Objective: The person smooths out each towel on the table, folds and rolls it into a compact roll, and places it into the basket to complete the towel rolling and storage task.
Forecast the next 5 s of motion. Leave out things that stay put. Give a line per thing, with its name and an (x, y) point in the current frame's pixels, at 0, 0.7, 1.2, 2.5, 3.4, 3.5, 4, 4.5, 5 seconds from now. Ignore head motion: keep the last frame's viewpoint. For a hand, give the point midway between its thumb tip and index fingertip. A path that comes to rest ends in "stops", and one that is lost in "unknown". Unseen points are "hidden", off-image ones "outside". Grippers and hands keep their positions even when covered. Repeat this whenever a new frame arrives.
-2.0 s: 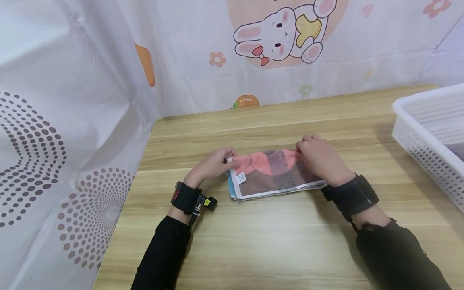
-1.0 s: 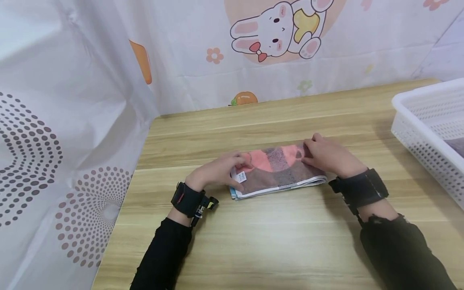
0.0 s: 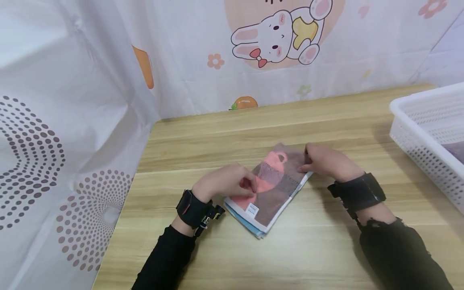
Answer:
brown and pink patterned towel: (270, 188) (277, 208) (277, 207) (275, 206) (277, 208) (277, 208) (277, 210) (273, 199) (272, 199)
left hand: (259, 196) (271, 205) (258, 163) (258, 176) (260, 180) (260, 179) (262, 180) (257, 175) (256, 180)
right hand: (308, 167) (290, 167) (289, 168) (291, 172) (290, 176) stops

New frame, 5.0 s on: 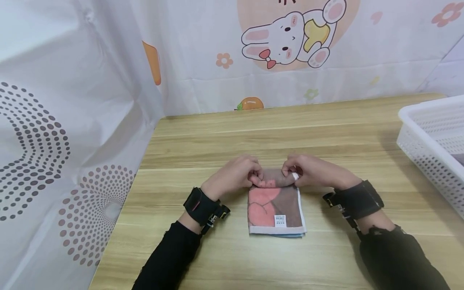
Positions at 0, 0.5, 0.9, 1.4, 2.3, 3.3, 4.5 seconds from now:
brown and pink patterned towel: (276, 202) (276, 203) (276, 204) (275, 204) (270, 191) (269, 195) (268, 195)
right hand: (298, 181) (293, 184) (291, 183) (291, 185) (294, 184) (285, 189) (283, 194)

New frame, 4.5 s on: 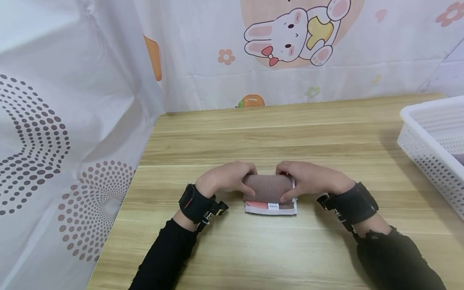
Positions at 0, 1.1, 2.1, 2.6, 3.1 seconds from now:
brown and pink patterned towel: (270, 193) (270, 184) (270, 176) stops
left hand: (260, 189) (260, 184) (264, 177) (263, 180) (265, 181)
right hand: (284, 192) (284, 188) (278, 179) (277, 182) (283, 183)

